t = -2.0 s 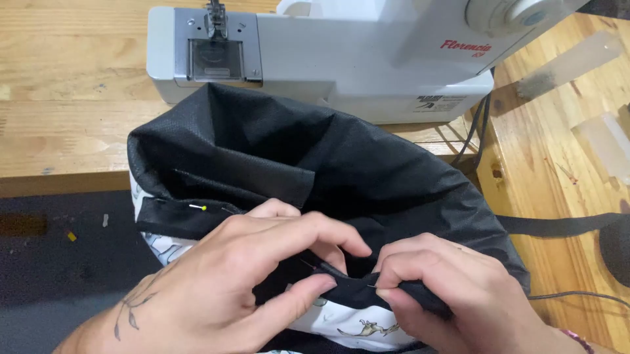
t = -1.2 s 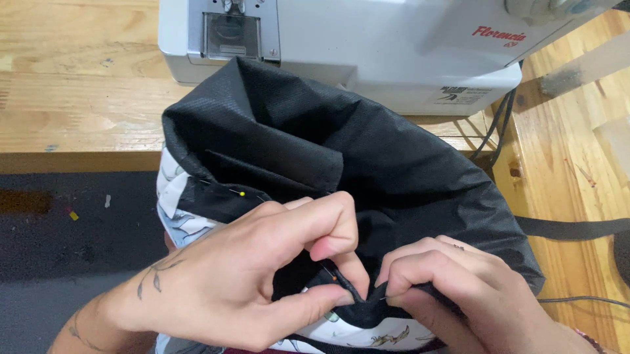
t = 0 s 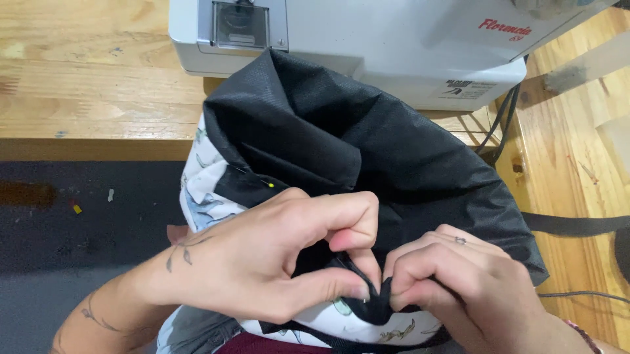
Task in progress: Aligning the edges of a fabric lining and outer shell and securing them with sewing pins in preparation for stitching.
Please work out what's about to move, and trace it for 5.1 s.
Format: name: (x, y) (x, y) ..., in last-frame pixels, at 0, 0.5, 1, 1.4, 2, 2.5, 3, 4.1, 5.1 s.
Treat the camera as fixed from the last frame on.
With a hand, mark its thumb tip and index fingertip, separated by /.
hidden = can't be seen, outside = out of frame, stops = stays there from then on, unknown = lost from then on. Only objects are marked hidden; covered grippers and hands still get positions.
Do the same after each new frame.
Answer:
animal-print fabric bag with black lining: (356, 203) (346, 203) (340, 207) (344, 200) (352, 207) (352, 207) (348, 205) (377, 224) (425, 256)
left hand: (372, 287)/(325, 251) (325, 345)/(327, 298) (390, 251)/(370, 244) (389, 280)/(399, 217) (382, 230)/(414, 223) (374, 246)/(401, 215) (372, 208)/(394, 200) (367, 258)/(334, 240) outside/(296, 347)
right hand: (407, 290)/(400, 295) (373, 314)/(413, 301) (426, 264)/(433, 268) (418, 265)/(425, 260) (395, 274)/(408, 255) (412, 268)/(405, 252) (410, 269)/(410, 237) (458, 332)/(471, 298) outside

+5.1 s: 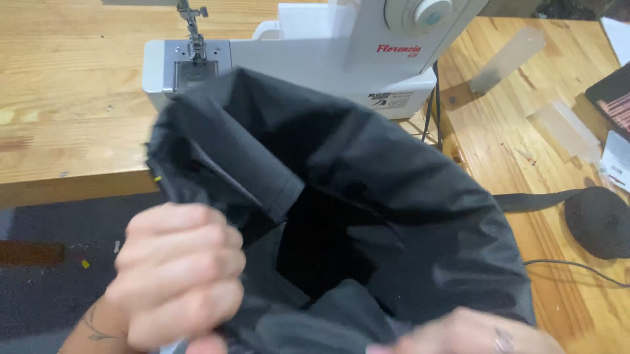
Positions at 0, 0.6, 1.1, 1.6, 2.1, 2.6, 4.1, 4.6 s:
animal-print fabric bag with black lining: (335, 231) (246, 231) (261, 231) (271, 230) (278, 230) (273, 223) (269, 212) (273, 206)
left hand: (217, 329)/(220, 301) (201, 311)/(183, 240) (271, 316)/(257, 297) (297, 305)/(275, 310) (327, 306)/(287, 295) (296, 295)/(301, 284) (301, 288)/(293, 282) (328, 293)/(317, 274)
right hand: (578, 263)/(564, 251) (347, 295)/(329, 263) (345, 301)/(349, 288) (324, 314)/(334, 300) (341, 299)/(340, 277) (350, 312)/(349, 275) (354, 299)/(352, 283) (354, 298)/(355, 283)

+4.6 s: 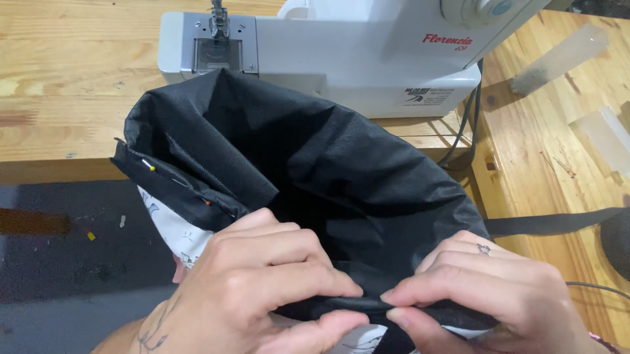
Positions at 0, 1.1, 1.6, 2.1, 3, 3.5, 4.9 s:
animal-print fabric bag with black lining: (303, 208) hidden (340, 167) (328, 182) (331, 180) (329, 183) (315, 186)
right hand: (389, 319)/(389, 301) (556, 147)/(560, 141) (549, 153)/(552, 157) (433, 282)/(395, 273) (450, 277)/(400, 285) (397, 286)/(401, 268) (384, 274)/(405, 268)

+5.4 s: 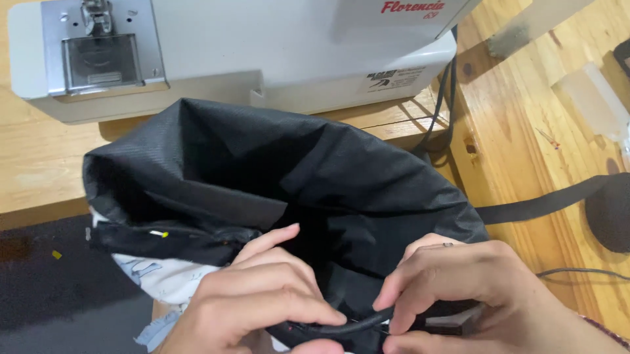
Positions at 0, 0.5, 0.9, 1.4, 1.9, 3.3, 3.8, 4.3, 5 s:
animal-print fabric bag with black lining: (281, 226) (283, 232) (280, 242) (291, 262) (298, 261) (293, 278) (280, 285) (284, 285) (298, 273)
left hand: (342, 343)/(336, 320) (346, 333)/(340, 299) outside outside outside outside/(383, 353) outside outside/(341, 352) outside
right hand: (385, 348)/(400, 333) (386, 335)/(364, 305) outside/(387, 342) outside outside outside/(413, 351) outside/(419, 345) (420, 352)/(422, 336) (450, 335)/(455, 328)

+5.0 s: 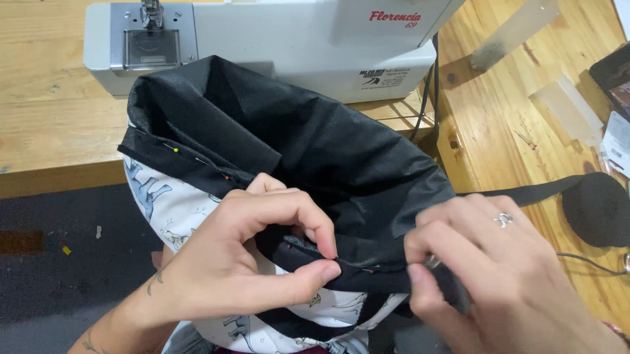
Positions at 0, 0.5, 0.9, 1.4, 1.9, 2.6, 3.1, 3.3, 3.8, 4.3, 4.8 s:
animal-print fabric bag with black lining: (290, 205) (287, 202) (280, 196) (283, 191) (286, 193) (285, 190) (290, 198) (290, 199) (288, 198) (284, 204) (290, 217)
left hand: (337, 273)/(327, 262) (316, 280)/(337, 252) (322, 288)/(312, 256) (355, 252)/(327, 232) (349, 250)/(349, 235) (368, 264)/(344, 264) (363, 246)/(346, 269) (364, 241)/(325, 272) (341, 254)/(334, 257) (342, 303)/(325, 266) outside/(328, 329)
right hand: (412, 265)/(417, 260) (373, 283)/(362, 262) (367, 299)/(369, 270) (403, 250)/(404, 244) (399, 247)/(399, 235) (395, 253)/(394, 243) (386, 252)/(392, 242) (386, 254)/(393, 240) (377, 292)/(392, 284) (364, 297)/(394, 281) (380, 352)/(375, 321)

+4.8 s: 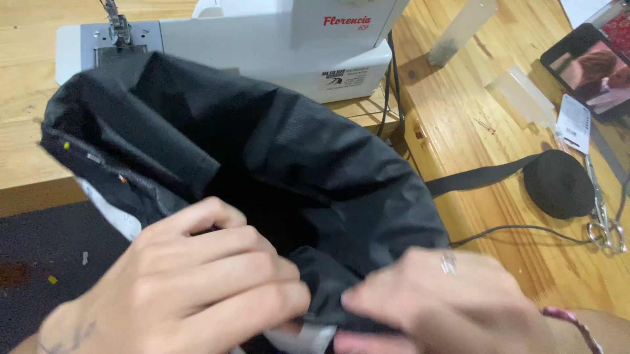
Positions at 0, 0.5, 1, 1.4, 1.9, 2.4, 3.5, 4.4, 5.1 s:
animal-print fabric bag with black lining: (256, 202) (215, 268) (231, 299) (242, 289) (239, 277) (236, 272) (242, 261) (252, 269) (255, 260)
left hand: (289, 311)/(294, 297) outside outside outside outside/(265, 353) outside outside outside outside
right hand: (352, 323)/(345, 294) outside/(314, 339) outside outside outside outside outside outside outside

